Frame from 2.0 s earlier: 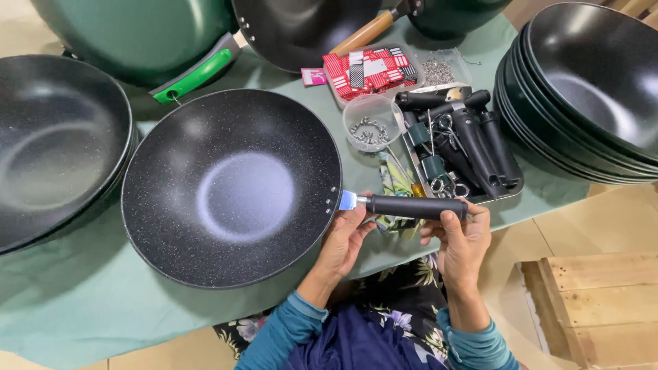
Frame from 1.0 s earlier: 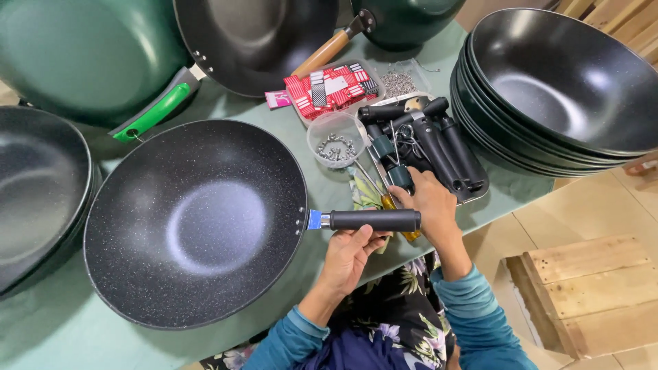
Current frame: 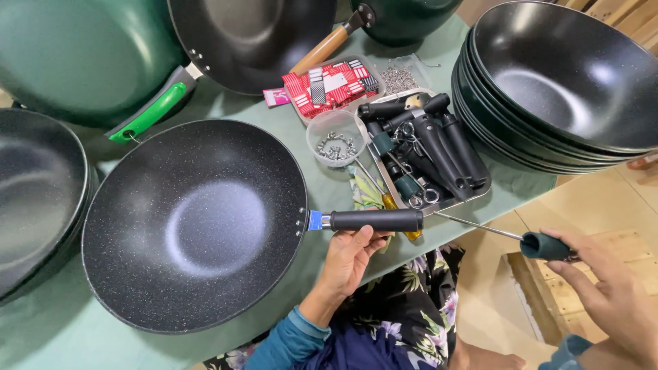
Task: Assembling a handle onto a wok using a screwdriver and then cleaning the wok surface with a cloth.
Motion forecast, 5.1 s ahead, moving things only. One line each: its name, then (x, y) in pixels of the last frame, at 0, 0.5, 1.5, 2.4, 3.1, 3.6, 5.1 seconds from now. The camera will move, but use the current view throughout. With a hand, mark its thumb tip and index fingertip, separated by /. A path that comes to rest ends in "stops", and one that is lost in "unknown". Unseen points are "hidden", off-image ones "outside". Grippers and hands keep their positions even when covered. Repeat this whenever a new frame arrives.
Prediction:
green end cap with eye bolt: (545, 247) (475, 227) (432, 215) (435, 218) (439, 221) stops
left hand: (369, 229)/(376, 215) (370, 226)/(379, 216) (371, 223)/(379, 211) (406, 221)/(414, 203) (411, 223)/(417, 206) stops
right hand: (555, 264)/(544, 232) (489, 242)/(472, 211) (442, 229)/(428, 201) (441, 240)/(439, 199) (475, 218)/(469, 208) (467, 216)/(482, 241) (468, 210)/(458, 209)

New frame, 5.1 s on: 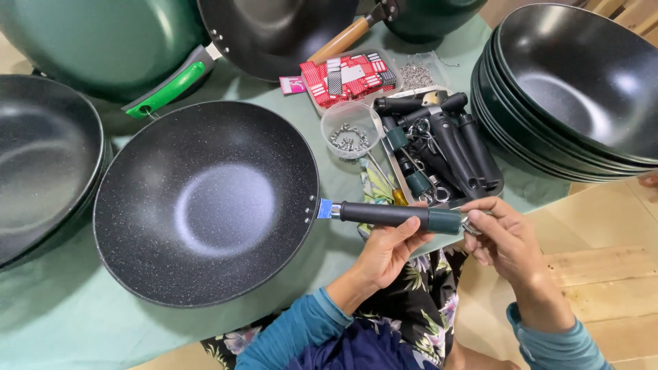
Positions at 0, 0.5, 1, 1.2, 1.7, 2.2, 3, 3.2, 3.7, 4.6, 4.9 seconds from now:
left hand: (417, 221)/(423, 206) (419, 219)/(426, 204) (417, 219)/(425, 204) (418, 218)/(424, 203) (389, 213)/(399, 200) (349, 207)/(360, 197) stops
right hand: (474, 213)/(464, 212) (480, 217)/(478, 206) (475, 237)/(473, 220) (477, 222)/(473, 211) (475, 213)/(470, 204) (475, 216)/(474, 204) (477, 232)/(480, 209) (477, 231)/(476, 208) (478, 223)/(473, 211) (471, 204)/(462, 191) (462, 242)/(453, 202)

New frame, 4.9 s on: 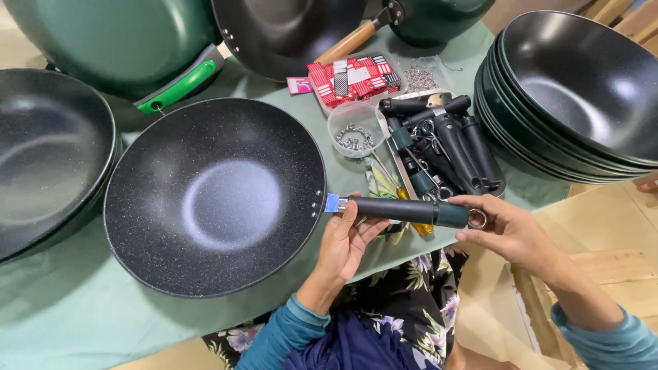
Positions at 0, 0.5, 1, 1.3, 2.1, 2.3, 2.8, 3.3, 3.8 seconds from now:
left hand: (351, 204)/(362, 197) (351, 204)/(362, 197) (350, 203)/(358, 195) (350, 204)/(365, 195) (420, 215)/(427, 200) stops
right hand: (459, 239)/(451, 201) (462, 225)/(452, 198) (455, 227)/(444, 215) (452, 226)/(442, 208) (457, 226)/(455, 203) (469, 223)/(466, 205) (468, 222)/(461, 211) (464, 201)/(461, 228) (470, 224)/(466, 199)

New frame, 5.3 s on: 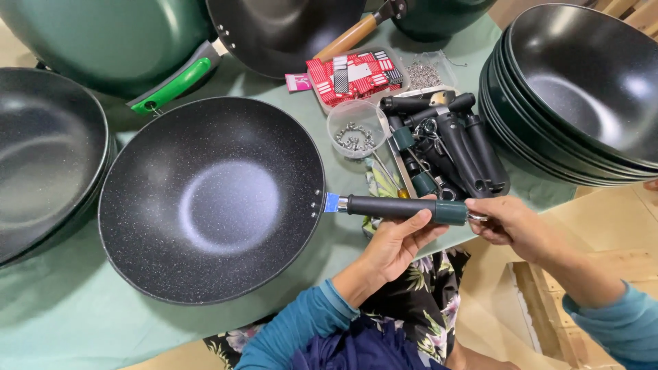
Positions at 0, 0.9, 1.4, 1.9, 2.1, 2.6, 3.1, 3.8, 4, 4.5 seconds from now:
right hand: (468, 201)/(476, 232) (467, 201)/(484, 229) (474, 205)/(479, 226) (475, 216)/(468, 204) (471, 223)/(469, 211) (476, 195)/(464, 197) (470, 203)/(472, 230) (472, 216)/(468, 217) (466, 203)/(475, 228) (468, 229)/(468, 204)

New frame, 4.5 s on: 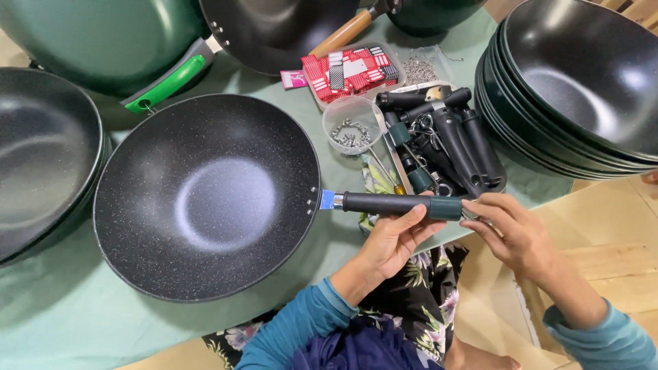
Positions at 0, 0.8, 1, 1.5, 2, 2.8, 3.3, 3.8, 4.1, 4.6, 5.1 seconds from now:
black speckled wok: (208, 197) (206, 198) (206, 198) (206, 198) (204, 197) (205, 197) (204, 198) (204, 197) (206, 196) (194, 194) (194, 194)
black handle grip: (387, 203) (384, 204) (384, 204) (385, 203) (383, 201) (383, 201) (382, 202) (382, 203) (383, 205) (361, 202) (361, 202)
green end cap with eye bolt: (446, 209) (445, 208) (445, 208) (446, 207) (444, 205) (442, 206) (443, 207) (443, 210) (443, 211) (439, 209) (415, 210)
left hand: (423, 209)/(430, 197) (421, 208)/(429, 198) (421, 208)/(429, 198) (424, 208)/(430, 198) (420, 206)/(428, 196) (420, 206)/(425, 197) (420, 207)/(427, 198) (421, 209)/(428, 199) (420, 210)/(428, 202) (409, 223)/(425, 227) (347, 140)/(360, 132)
right hand: (468, 227)/(468, 202) (467, 220)/(466, 198) (469, 225)/(466, 201) (472, 223)/(463, 203) (470, 212)/(460, 204) (467, 207)/(464, 210) (465, 208)/(464, 212) (466, 211)/(463, 214) (466, 214)/(462, 214) (460, 216)/(459, 208) (385, 136)/(392, 135)

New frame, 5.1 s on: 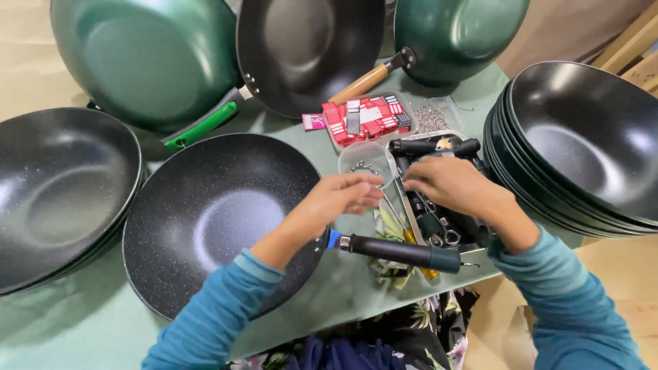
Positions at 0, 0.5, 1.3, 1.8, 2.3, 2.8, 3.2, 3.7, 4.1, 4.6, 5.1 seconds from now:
black and white striped tag: (353, 118) (353, 118) (353, 118) (355, 106) (383, 115) (388, 116) (385, 147) (386, 278) (374, 322) (368, 321) (369, 324)
small metal ball chain: hidden hidden hidden hidden hidden (418, 111) (418, 132) (420, 253) (404, 316) (395, 302) (379, 299)
left hand: (368, 186)/(380, 179) (347, 140)/(339, 129) (342, 141)/(330, 130) (351, 118)/(344, 112) (373, 120)/(374, 106) (380, 122)/(379, 104) (374, 143)/(380, 120) (378, 259)/(388, 234) (375, 306)/(377, 281) (370, 297)/(379, 282) (370, 299)/(377, 285)
right hand: (404, 184)/(411, 182) (354, 125)/(356, 110) (342, 132)/(331, 104) (368, 107)/(367, 96) (408, 138)/(421, 133) (416, 104)/(418, 111) (425, 127)/(422, 131) (435, 251)/(426, 249) (417, 333)/(414, 322) (405, 311)/(399, 302) (384, 302)/(380, 299)

